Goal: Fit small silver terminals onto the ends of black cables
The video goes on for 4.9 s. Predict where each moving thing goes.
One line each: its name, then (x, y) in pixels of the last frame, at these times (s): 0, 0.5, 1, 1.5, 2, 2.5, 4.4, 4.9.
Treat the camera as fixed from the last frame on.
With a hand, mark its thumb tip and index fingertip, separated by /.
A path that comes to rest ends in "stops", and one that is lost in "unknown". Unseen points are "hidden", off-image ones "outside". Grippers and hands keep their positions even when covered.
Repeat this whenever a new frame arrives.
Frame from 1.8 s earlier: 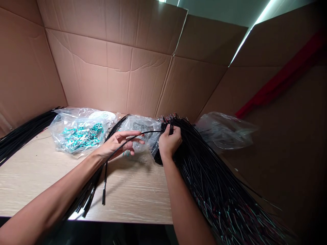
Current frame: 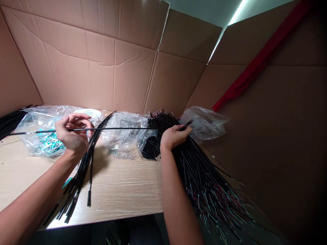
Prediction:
black cable: (87, 129) (106, 169) (79, 202) (88, 189) (87, 191) (87, 191) (93, 186) (78, 202)
small black snips: (184, 127) (155, 124) (145, 126) (138, 126) (141, 124) (160, 127) hidden (129, 129)
left hand: (72, 115)/(89, 119) (96, 113)/(102, 119) (121, 136)/(118, 145) (125, 139)/(121, 149) (127, 139)/(124, 147) (121, 135)/(123, 142) (122, 129)/(124, 134) (120, 128)/(119, 136)
right hand: (180, 126)/(178, 121) (153, 131)/(154, 130) (138, 128)/(140, 130) (129, 125)/(133, 130) (131, 125)/(137, 130) (151, 129)/(156, 133) unknown

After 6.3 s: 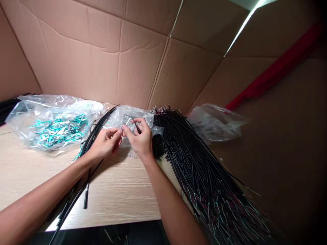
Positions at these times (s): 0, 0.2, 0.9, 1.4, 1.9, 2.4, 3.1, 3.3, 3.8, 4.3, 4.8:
black cable: (82, 189) (79, 188) (86, 185) (84, 189) (82, 190) (78, 191) (87, 191) (85, 191) (86, 194) stops
small black snips: (137, 127) (135, 127) (131, 130) (140, 127) (134, 131) (140, 136) (134, 130) (137, 130) (135, 133) (133, 131) (138, 129)
left hand: (125, 130)/(122, 140) (126, 132)/(126, 141) (125, 132)/(124, 140) (122, 127)/(122, 135) (124, 131)/(123, 139) (125, 133)/(123, 140) (121, 128)/(122, 135) (119, 127)/(120, 134) (124, 131)/(123, 138) (124, 132)/(125, 137) (122, 129)/(123, 135)
right hand: (123, 126)/(131, 123) (125, 126)/(126, 126) (124, 128)/(124, 130) (133, 124)/(135, 131) (126, 129)/(127, 136) (131, 126)/(133, 138) (127, 128)/(129, 133) (129, 128)/(132, 134) (126, 130)/(128, 138) (126, 130)/(128, 136) (130, 126)/(134, 135)

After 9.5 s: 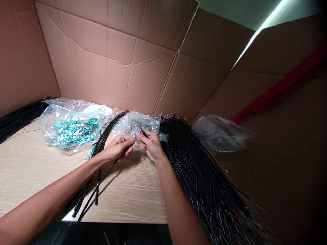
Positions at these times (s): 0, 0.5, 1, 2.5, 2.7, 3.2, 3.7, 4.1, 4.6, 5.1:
black cable: (96, 189) (93, 190) (91, 193) (92, 199) (92, 197) (95, 191) stops
small black snips: (144, 133) (145, 134) hidden (93, 120) (128, 120) (148, 129) (145, 130) (143, 137) (143, 131) (144, 136)
small teal and silver terminal: hidden hidden hidden hidden hidden hidden (135, 135) (135, 136) (133, 134) (132, 128)
left hand: (138, 138)/(137, 147) (136, 139)/(136, 148) (135, 141)/(133, 149) (135, 144)/(134, 149) unknown

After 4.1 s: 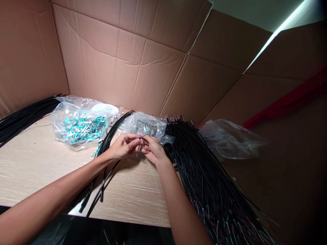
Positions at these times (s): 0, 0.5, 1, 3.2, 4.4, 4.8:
small black snips: (149, 138) (150, 132) (151, 137) hidden (156, 135) (151, 137)
small teal and silver terminal: (142, 137) (140, 135) (139, 128) hidden (145, 134) (141, 134)
left hand: (144, 140)/(139, 149) (141, 137)/(138, 146) (139, 134)/(136, 139) (137, 140)/(140, 133) (141, 138)/(139, 140) (140, 135)/(137, 138)

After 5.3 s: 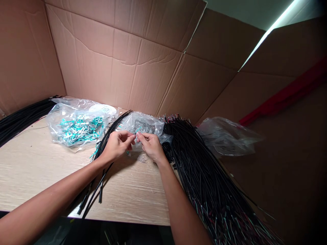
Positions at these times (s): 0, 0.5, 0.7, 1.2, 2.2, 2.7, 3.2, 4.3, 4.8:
black cable: (96, 192) (94, 189) (89, 189) (91, 193) (91, 193) (97, 191) hidden (121, 194) (149, 178)
small black snips: (146, 138) (151, 140) (147, 138) (152, 134) (151, 133) (144, 128) (122, 115) (183, 116) (221, 106)
right hand: (137, 132)/(138, 143) (140, 135)/(140, 144) (137, 133)/(139, 143) (144, 126)/(143, 136) (144, 132)/(145, 135) (138, 126)/(137, 127) (117, 116)/(115, 113) (178, 109)/(172, 119) (227, 94)/(211, 99)

